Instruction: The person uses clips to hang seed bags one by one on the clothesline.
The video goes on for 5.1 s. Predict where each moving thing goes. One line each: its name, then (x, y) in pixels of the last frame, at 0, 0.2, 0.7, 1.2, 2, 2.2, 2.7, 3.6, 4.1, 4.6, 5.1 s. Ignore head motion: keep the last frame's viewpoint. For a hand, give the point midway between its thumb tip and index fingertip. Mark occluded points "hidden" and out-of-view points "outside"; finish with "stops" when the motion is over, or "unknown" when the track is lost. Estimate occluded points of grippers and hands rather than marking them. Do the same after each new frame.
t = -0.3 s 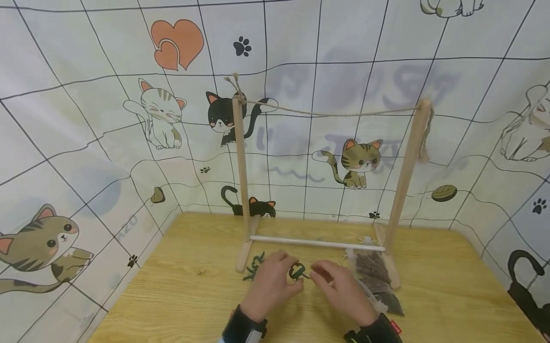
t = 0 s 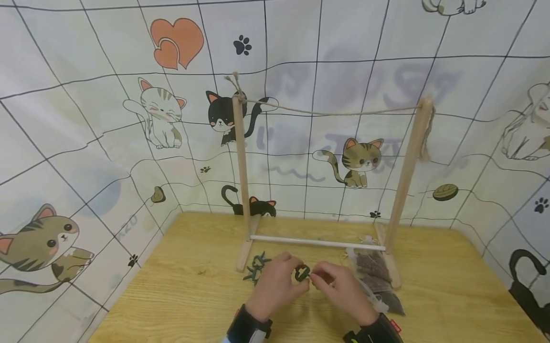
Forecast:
green plastic clip: (302, 273) (303, 275) (306, 282) (308, 269) (310, 274) (299, 264) (293, 259) (289, 257) (279, 228) (264, 163) (259, 101)
clear bag of pale seeds: (374, 299) (374, 299) (374, 299) (374, 299) (374, 299) (374, 299) (351, 289) (347, 280) (329, 254) (303, 213) (278, 175)
left hand: (308, 275) (312, 277) (320, 279) (318, 272) (308, 269) (300, 261) (293, 256) (288, 254) (279, 227) (264, 160) (258, 98)
right hand: (313, 277) (312, 277) (315, 276) (312, 272) (315, 275) (338, 268) (372, 297) (350, 258) (330, 232) (308, 189) (285, 146)

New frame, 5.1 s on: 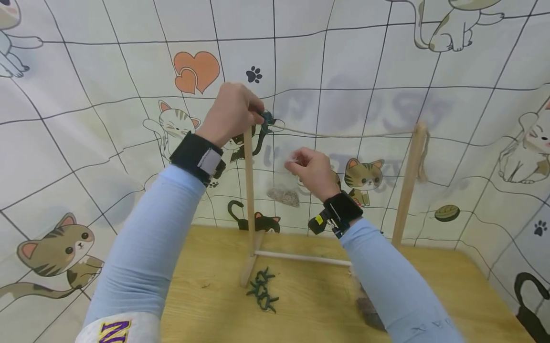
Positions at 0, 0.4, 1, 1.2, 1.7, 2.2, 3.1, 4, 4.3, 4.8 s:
green plastic clip: (268, 121) (264, 123) (266, 131) (267, 134) (270, 135) stops
clear bag of pale seeds: (284, 188) (273, 169) (270, 156) (269, 155) (270, 162) stops
left hand: (267, 119) (264, 113) (267, 121) (270, 123) (273, 132) (269, 136) (266, 237) (271, 270) (274, 283) (280, 303)
right hand: (291, 163) (280, 143) (277, 132) (277, 132) (281, 141) (318, 171) (366, 246) (359, 269) (354, 271) (329, 285)

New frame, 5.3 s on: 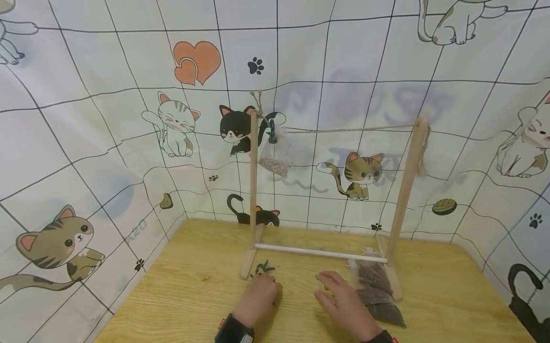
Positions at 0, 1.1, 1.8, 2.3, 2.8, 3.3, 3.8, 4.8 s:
green plastic clip: hidden (302, 285) (302, 285) (298, 280) (297, 280) (296, 280) (295, 280) (295, 223)
clear bag of brown seeds: (374, 293) (374, 293) (374, 293) (374, 293) (361, 294) (350, 301) (348, 303) (327, 248)
left hand: (278, 298) (305, 281) (301, 281) (296, 277) (295, 277) (295, 277) (295, 277) (295, 220)
right hand: (318, 285) (305, 285) (312, 285) (371, 289) (363, 295) (352, 292) (352, 292) (335, 241)

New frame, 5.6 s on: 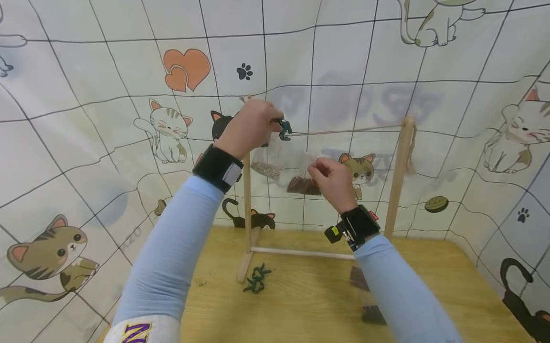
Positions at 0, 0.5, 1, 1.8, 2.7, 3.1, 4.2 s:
green plastic clip: (284, 130) (288, 133) (291, 140) (289, 147) stops
clear bag of brown seeds: (302, 178) (298, 163) (294, 160) (294, 168) stops
left hand: (285, 129) (290, 122) (293, 128) (296, 124) (258, 211) (251, 239) (257, 270)
right hand: (313, 171) (309, 154) (303, 147) (306, 158) (358, 218) (359, 245) (331, 267)

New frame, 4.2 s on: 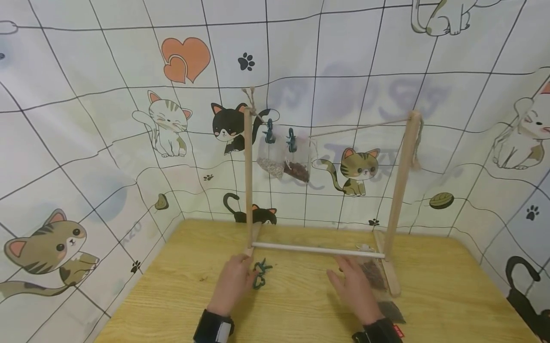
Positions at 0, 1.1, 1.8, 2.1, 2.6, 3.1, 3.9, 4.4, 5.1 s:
green plastic clip: hidden (257, 281) (294, 275) (299, 275) (300, 273) (292, 267) (288, 266) (288, 267) (296, 261)
clear bag of brown seeds: (373, 272) (373, 272) (373, 272) (373, 272) (373, 272) (361, 268) (356, 284) (355, 285) (351, 268)
left hand: (258, 266) (256, 284) (295, 272) (299, 270) (303, 266) (296, 262) (292, 261) (293, 261) (300, 257)
right hand: (333, 264) (307, 272) (301, 280) (301, 279) (301, 276) (355, 265) (367, 280) (365, 277) (358, 266)

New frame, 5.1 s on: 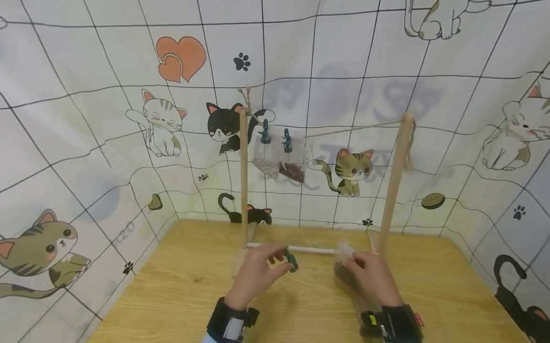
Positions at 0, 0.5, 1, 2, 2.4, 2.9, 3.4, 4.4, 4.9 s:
green plastic clip: (291, 261) (307, 201) (316, 141) (323, 134) (326, 138) (324, 140) (325, 146) stops
clear bag of brown seeds: (345, 267) (342, 228) (337, 191) (335, 162) (331, 162) (328, 165) (324, 174) stops
left hand: (295, 257) (312, 199) (322, 137) (328, 123) (330, 128) (330, 129) (316, 134) (268, 232) (268, 250)
right hand: (352, 265) (350, 215) (346, 174) (345, 145) (340, 141) (339, 147) (344, 159) (371, 249) (362, 258)

